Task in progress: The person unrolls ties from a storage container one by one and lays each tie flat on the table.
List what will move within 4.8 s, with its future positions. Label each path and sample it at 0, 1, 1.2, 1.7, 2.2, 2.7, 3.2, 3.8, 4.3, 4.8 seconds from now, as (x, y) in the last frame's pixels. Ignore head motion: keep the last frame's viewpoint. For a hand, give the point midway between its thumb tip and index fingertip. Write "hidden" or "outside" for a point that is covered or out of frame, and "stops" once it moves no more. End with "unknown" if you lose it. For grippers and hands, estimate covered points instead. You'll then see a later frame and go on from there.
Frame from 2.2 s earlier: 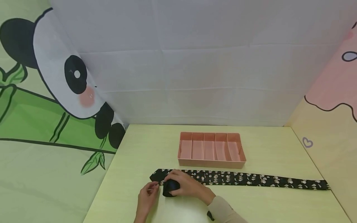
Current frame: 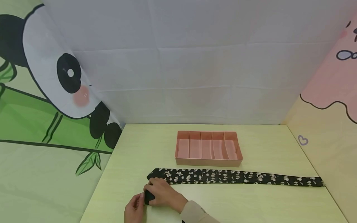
dark navy patterned tie: (149, 197) (146, 196) (146, 197) (150, 196) (153, 196) (156, 196) (157, 196) (160, 195) (161, 195) (163, 195)
right hand: (142, 195) (141, 195) (142, 194) (144, 194) (147, 194) (150, 194) (154, 192) (157, 192) (161, 192) (165, 191)

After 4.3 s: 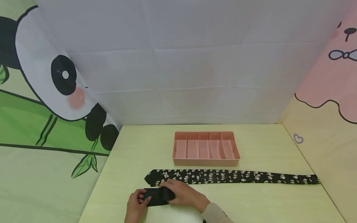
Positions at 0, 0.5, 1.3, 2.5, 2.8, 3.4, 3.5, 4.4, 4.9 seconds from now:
dark navy patterned tie: (159, 196) (161, 196) (164, 196) (168, 196) (169, 196) (171, 196) (172, 196) (175, 195) (177, 195)
right hand: (159, 193) (163, 193) (168, 192) (177, 193) (179, 193) (184, 193) (185, 193) (192, 193) (196, 193)

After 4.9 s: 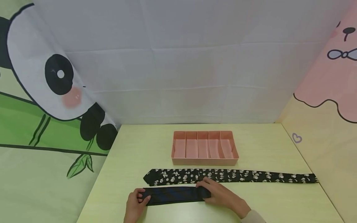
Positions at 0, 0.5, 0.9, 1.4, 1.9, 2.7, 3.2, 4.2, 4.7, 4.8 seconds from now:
dark navy patterned tie: (176, 195) (178, 195) (179, 195) (181, 195) (183, 195) (186, 195) (188, 194) (193, 195) (196, 195) (196, 195)
right hand: (195, 193) (199, 192) (202, 192) (206, 193) (208, 192) (214, 191) (219, 192) (227, 193) (233, 194) (234, 194)

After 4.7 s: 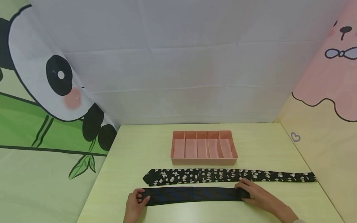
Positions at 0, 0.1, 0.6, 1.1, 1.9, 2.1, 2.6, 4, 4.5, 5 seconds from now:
dark navy patterned tie: (195, 195) (196, 194) (198, 194) (202, 194) (207, 194) (208, 194) (209, 194) (216, 194) (217, 194) (220, 194)
right hand: (232, 193) (233, 193) (239, 193) (245, 193) (255, 194) (256, 194) (260, 194) (272, 199) (277, 200) (282, 200)

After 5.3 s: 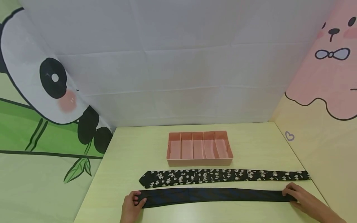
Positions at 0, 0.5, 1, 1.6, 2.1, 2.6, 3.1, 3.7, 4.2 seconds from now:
dark navy patterned tie: (217, 195) (218, 195) (219, 195) (221, 195) (222, 195) (223, 195) (225, 195) stops
right hand: (280, 199) (282, 198) (286, 198) (288, 197) (291, 195) (295, 194) (300, 194) (304, 196) (306, 197)

